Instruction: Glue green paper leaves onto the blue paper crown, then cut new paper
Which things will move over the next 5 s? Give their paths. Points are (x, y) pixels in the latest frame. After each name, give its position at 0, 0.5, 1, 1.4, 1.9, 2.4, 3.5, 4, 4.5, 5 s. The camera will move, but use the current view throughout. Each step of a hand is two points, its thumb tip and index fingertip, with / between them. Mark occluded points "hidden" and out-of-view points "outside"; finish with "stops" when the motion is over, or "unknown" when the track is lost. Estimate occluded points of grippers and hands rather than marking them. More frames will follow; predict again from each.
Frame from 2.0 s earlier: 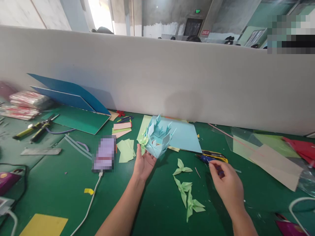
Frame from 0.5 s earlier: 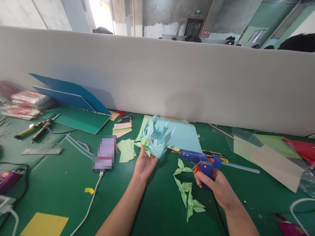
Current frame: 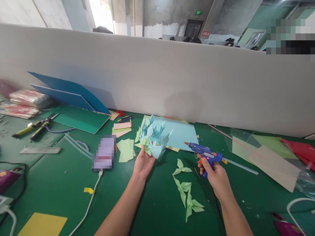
blue paper crown: (156, 138) (159, 139) (162, 139) (162, 139) (164, 141) (167, 142) (168, 138) stops
blue hot glue gun: (207, 156) (196, 162) (201, 160) (212, 162) (209, 162) (211, 160) (213, 163) stops
left hand: (143, 145)/(146, 138) (148, 146)/(149, 139) (149, 147)/(149, 140) (149, 147)/(150, 142) (150, 149)/(151, 148) (156, 149)/(152, 152) (170, 157)/(164, 151) (169, 158)/(164, 154) (170, 158)/(165, 154) (172, 160)/(166, 154)
right hand: (201, 158)/(199, 164) (194, 165)/(190, 173) (194, 162)/(195, 169) (207, 164)/(204, 172) (202, 164)/(204, 172) (205, 162)/(210, 171) (170, 151)/(184, 145) (168, 153)/(178, 140) (168, 152)/(180, 140) (169, 153)/(182, 145)

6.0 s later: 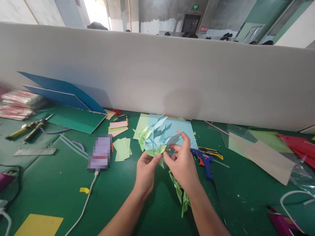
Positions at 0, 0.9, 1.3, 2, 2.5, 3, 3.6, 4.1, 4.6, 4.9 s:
blue paper crown: (160, 136) (160, 135) (159, 135) (157, 131) (155, 133) (156, 131) (153, 136) (158, 137) (156, 137) (151, 135)
blue hot glue gun: (206, 160) (206, 160) (206, 160) (206, 160) (206, 160) (206, 160) (206, 160) (204, 158) (200, 156) (178, 160)
left hand: (161, 154)/(156, 153) (153, 151)/(152, 155) (150, 150)/(150, 150) (162, 154)/(158, 154) (160, 151)/(155, 154) (172, 163)/(163, 151) (153, 146)/(151, 143) (156, 148)/(150, 142) (157, 150)/(150, 145) (155, 150)/(148, 148)
right hand: (165, 151)/(176, 133) (165, 149)/(174, 134) (164, 152)/(170, 136) (162, 144)/(168, 128) (161, 146)/(166, 130) (161, 144)/(169, 125) (201, 155)/(206, 155) (204, 166)/(205, 165) (192, 165)/(188, 167) (174, 168)/(171, 169)

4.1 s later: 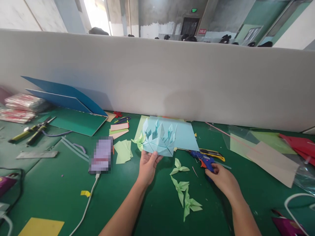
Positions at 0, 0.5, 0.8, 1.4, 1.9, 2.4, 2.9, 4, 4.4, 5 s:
blue paper crown: (159, 140) (157, 139) (152, 137) stops
blue hot glue gun: (206, 161) (201, 159) (179, 162) (178, 160) (175, 163) (178, 160) (182, 163) (181, 162) (196, 156) (207, 158)
left hand: (157, 151)/(151, 144) (158, 152)/(151, 148) (156, 153)/(149, 150) (156, 152)/(149, 150) (156, 152)/(148, 154) (156, 153)/(149, 150) (156, 152)/(150, 150) (155, 151)/(148, 144) (153, 150)/(144, 141) (154, 149)/(145, 139)
right hand: (206, 168)/(208, 168) (193, 168)/(190, 170) (176, 170)/(172, 172) (173, 167)/(175, 173) (172, 171)/(174, 175) (173, 166)/(175, 172) (176, 169)/(175, 172) (175, 169)/(174, 169) (192, 161)/(191, 165) (203, 159)/(208, 168)

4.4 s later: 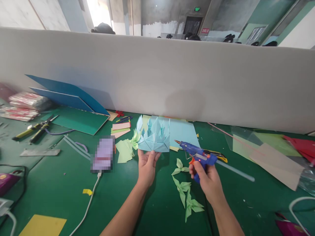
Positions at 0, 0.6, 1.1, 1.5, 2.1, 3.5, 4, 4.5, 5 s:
blue hot glue gun: (200, 157) (210, 158) (211, 162) stops
green folded paper leaf: (181, 168) (181, 168) (181, 168) (178, 164) (156, 146) (152, 148) (151, 149) (151, 149) (153, 150)
left hand: (156, 150)/(146, 140) (156, 149)/(147, 138) (157, 150)/(148, 139) (157, 150)/(149, 141) (158, 151)/(151, 142) (156, 151)/(150, 156) (157, 152)/(155, 154) (157, 151)/(155, 153) (158, 152)/(153, 147)
right hand: (195, 161)/(193, 165) (205, 160)/(210, 169) (185, 169)/(184, 168) (181, 169)/(176, 172) (166, 153)/(163, 154) (161, 154)/(152, 147) (161, 152)/(153, 148) (162, 152)/(151, 148) (162, 144)/(156, 149)

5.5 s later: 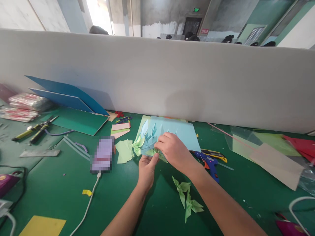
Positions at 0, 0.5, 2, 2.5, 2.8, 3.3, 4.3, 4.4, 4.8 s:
blue paper crown: (153, 137) (154, 136) (156, 136) (156, 137) (156, 137) (156, 138) (160, 138) (160, 143) (159, 142)
green folded paper leaf: (154, 152) (156, 151) (155, 153) (154, 153) (154, 152) (153, 151) (145, 143) (140, 142) (138, 139)
left hand: (158, 152)/(155, 150) (160, 153)/(155, 148) (153, 150)/(147, 157) (154, 151)/(147, 156) (153, 151)/(148, 154) (152, 150)/(147, 154) (165, 157)/(159, 159) (161, 154)/(156, 154) (156, 151)/(153, 148)
right hand: (162, 146)/(158, 153) (164, 145)/(166, 125) (160, 147)/(161, 127) (160, 148)/(160, 128) (159, 148)/(160, 128) (158, 153)/(161, 128) (156, 151)/(158, 129) (165, 153)/(167, 137) (209, 168)/(216, 170)

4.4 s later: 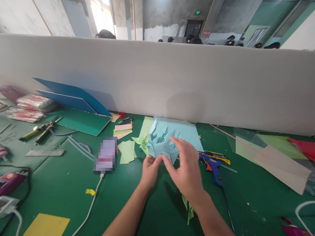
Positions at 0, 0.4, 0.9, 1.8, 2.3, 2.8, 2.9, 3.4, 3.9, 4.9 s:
blue paper crown: (162, 144) (161, 142) (157, 140) stops
blue hot glue gun: (213, 164) (212, 164) (216, 161) (184, 159) (175, 163) (176, 163) (175, 164) (178, 161) (180, 164) (179, 161)
left hand: (163, 155)/(159, 155) (158, 151)/(155, 149) (156, 152)/(150, 152) (158, 152)/(154, 151) (158, 153)/(155, 151) (159, 153)/(155, 151) (159, 152)/(155, 152) (160, 153)/(155, 154) stops
right hand: (167, 154)/(169, 137) (211, 170)/(219, 172) (214, 169)/(217, 166) (179, 165)/(173, 167) (172, 169)/(173, 172) (173, 168)/(176, 173) (172, 169)/(176, 174) (174, 165)/(178, 171) (176, 169)/(176, 170) (175, 166)/(179, 172)

